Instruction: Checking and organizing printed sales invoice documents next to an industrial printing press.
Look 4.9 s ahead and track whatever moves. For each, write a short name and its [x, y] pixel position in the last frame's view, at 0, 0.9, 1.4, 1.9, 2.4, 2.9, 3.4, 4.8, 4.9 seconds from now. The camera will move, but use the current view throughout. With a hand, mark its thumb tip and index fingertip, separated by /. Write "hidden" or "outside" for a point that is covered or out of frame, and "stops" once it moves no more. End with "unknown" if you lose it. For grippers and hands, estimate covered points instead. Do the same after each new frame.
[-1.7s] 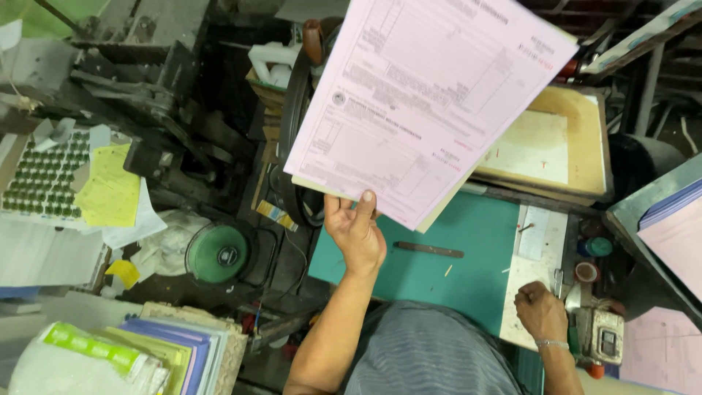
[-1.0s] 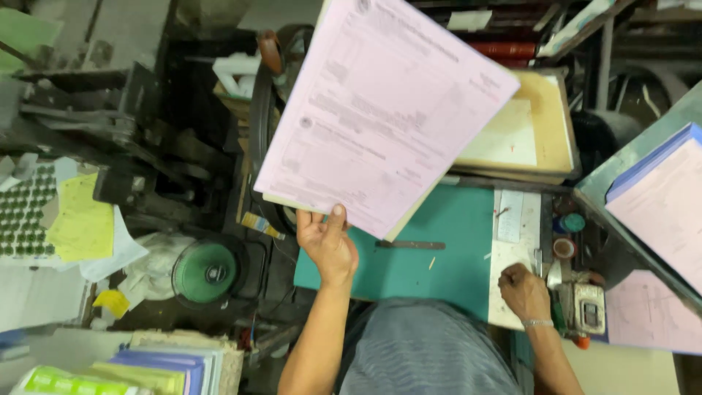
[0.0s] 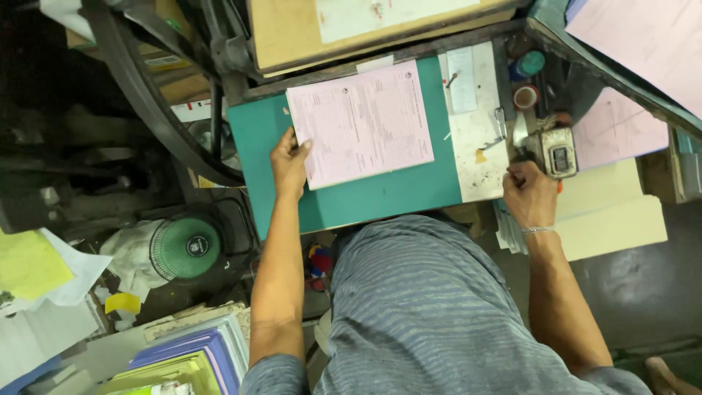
stack of pink invoice forms: [361, 124] [396, 117] [398, 108] stops
small silver metal tool: [500, 122] [503, 117] [538, 119] [579, 122] [550, 134] [548, 131] [474, 173] outside outside
left hand: [312, 148]/[301, 129] [364, 183]/[330, 144] [342, 185]/[320, 154] [344, 184]/[333, 171] [368, 167]/[368, 153] [377, 167]/[369, 130] [371, 176]/[342, 139] outside outside
right hand: [509, 176]/[511, 171] [510, 139]/[509, 134] [596, 115]/[582, 120] [579, 123]/[576, 138] [539, 136]/[545, 146] [539, 132]/[543, 144] [468, 179]/[471, 179] outside outside

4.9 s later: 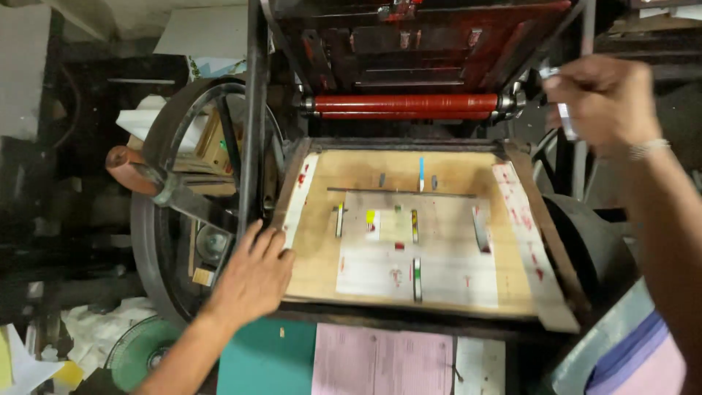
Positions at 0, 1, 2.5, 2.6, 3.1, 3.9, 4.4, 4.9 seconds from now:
small silver metal tool: [562, 106] [480, 93] stops
hinged press frame with strings and white strips: [411, 228] [403, 265] stops
left hand: [283, 276]/[272, 270] [310, 303]/[303, 264] [301, 294]/[297, 266] [301, 294]/[298, 266] [303, 296]/[298, 265] [303, 296]/[295, 265] [301, 294]/[294, 265] [292, 289]/[293, 267]
right hand: [553, 79]/[554, 82] [476, 66]/[472, 73] stops

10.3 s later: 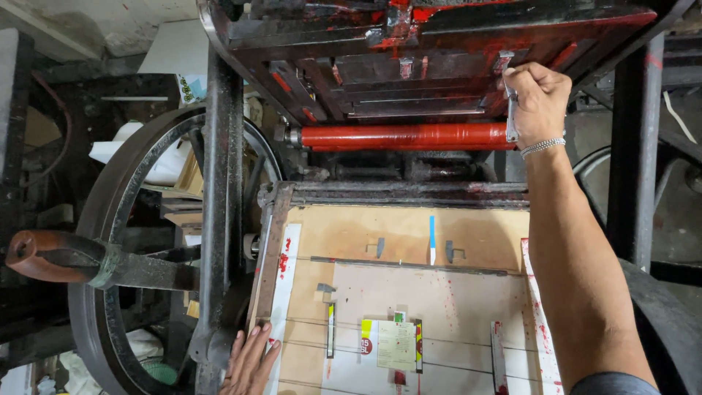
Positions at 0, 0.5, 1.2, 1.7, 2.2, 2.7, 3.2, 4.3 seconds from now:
small silver metal tool: [510, 109] [506, 105] [506, 105] [504, 104] [442, 124] [432, 112] [430, 110] [430, 106]
hinged press frame with strings and white strips: [408, 334] [415, 328] [416, 331] [417, 331] [427, 329] stops
left hand: [284, 382]/[274, 341] [282, 370]/[281, 338] [291, 377]/[280, 339] [294, 380]/[281, 339] [294, 382]/[285, 340] outside/[288, 345] stops
right hand: [511, 74]/[503, 77] [512, 77]/[502, 80] [511, 72]/[502, 75] [510, 69]/[501, 73] [437, 97]/[436, 106] [426, 79]/[421, 86] [423, 75]/[418, 84] [422, 72]/[419, 81]

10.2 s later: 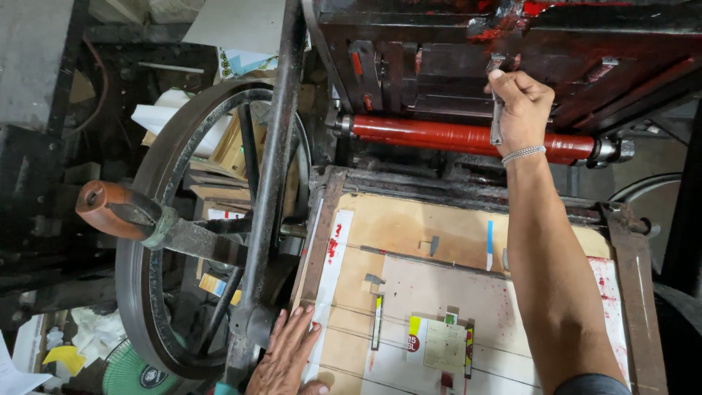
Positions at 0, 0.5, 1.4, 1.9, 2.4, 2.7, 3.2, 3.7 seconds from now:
small silver metal tool: [496, 112] [498, 111] [497, 110] [486, 158] outside outside outside outside
hinged press frame with strings and white strips: [461, 334] [463, 334] [461, 333] [450, 321] [448, 320] [462, 394] hidden hidden
left hand: [326, 382]/[315, 324] [327, 381]/[316, 324] [326, 379]/[314, 322] [325, 384]/[312, 326] [315, 348]/[305, 332] [309, 381]/[288, 368] outside outside
right hand: [496, 73]/[492, 81] [501, 70]/[495, 80] [499, 68]/[494, 78] [483, 122]/[482, 135] outside outside outside outside

